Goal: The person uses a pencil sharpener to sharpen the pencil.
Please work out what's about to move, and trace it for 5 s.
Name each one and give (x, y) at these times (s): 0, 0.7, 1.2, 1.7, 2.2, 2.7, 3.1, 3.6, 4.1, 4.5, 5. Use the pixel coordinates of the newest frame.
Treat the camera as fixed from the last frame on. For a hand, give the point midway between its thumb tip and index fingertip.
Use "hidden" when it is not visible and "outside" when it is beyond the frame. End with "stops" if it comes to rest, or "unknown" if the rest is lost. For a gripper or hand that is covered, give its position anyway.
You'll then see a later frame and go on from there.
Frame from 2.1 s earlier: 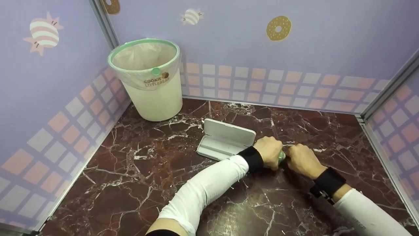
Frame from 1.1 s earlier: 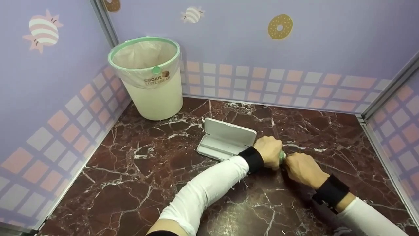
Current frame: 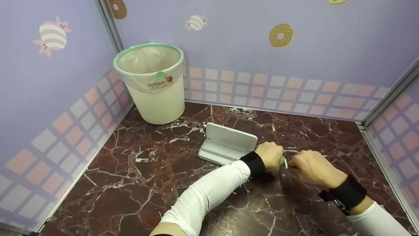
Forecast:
right hand: (293, 169) (293, 156) (290, 159) (289, 166) (287, 172) (286, 174) (291, 174) (289, 162) (291, 157) (290, 158) (289, 162)

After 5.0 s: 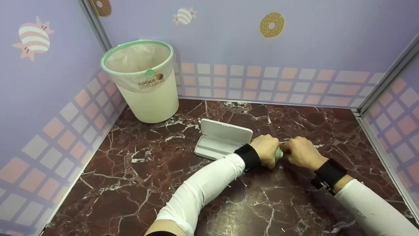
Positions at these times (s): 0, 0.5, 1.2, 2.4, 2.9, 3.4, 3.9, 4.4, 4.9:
right hand: (285, 154) (286, 154) (283, 163) (287, 160) (290, 150) (286, 151) (285, 153) (284, 157) (286, 165)

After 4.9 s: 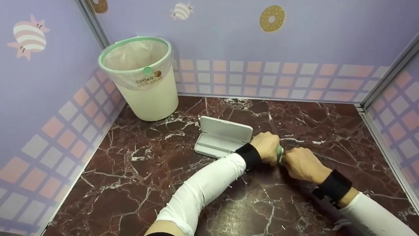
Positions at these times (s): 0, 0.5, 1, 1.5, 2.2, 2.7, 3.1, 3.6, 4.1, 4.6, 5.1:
right hand: (286, 162) (291, 157) (286, 143) (288, 152) (285, 160) (286, 163) (289, 156) (290, 149) (285, 146) (283, 153) (282, 155)

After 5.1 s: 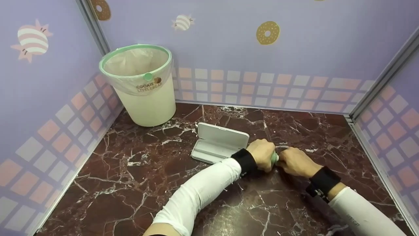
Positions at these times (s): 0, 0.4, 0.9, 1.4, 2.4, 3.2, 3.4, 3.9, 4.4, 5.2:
green hand-crank pencil sharpener: (274, 158) (274, 159) (274, 159) (275, 157) (273, 159) (265, 159) (264, 158) (260, 157) stops
left hand: (264, 161) (264, 161) (264, 162) (265, 161) (266, 159) (245, 151) (245, 153) (249, 152) (246, 153) (241, 155)
right hand: (277, 162) (276, 169) (281, 162) (280, 152) (275, 165) (268, 153) (258, 153) (254, 155) stops

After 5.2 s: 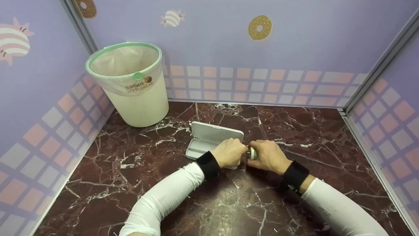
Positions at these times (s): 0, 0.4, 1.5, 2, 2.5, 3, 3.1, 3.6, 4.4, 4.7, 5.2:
dark pencil: (247, 152) hidden hidden hidden hidden (238, 150) (235, 147) (228, 137) (227, 135) (227, 135) (229, 138)
left hand: (236, 153) (243, 152) (242, 152) (242, 152) (240, 152) (228, 149) (224, 148) (226, 138) (227, 136) (228, 137) (230, 140)

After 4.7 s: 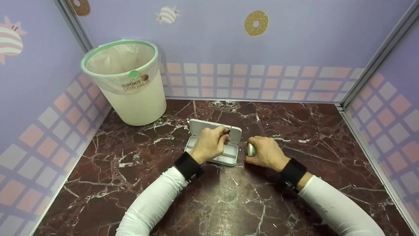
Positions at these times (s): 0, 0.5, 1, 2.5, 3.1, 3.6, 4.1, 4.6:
dark pencil: (225, 132) (227, 135) (227, 138) (217, 145) (216, 146) (217, 147) (219, 147) hidden
left hand: (226, 134) (228, 137) (227, 139) (216, 144) (214, 144) (215, 145) (219, 143) (229, 145)

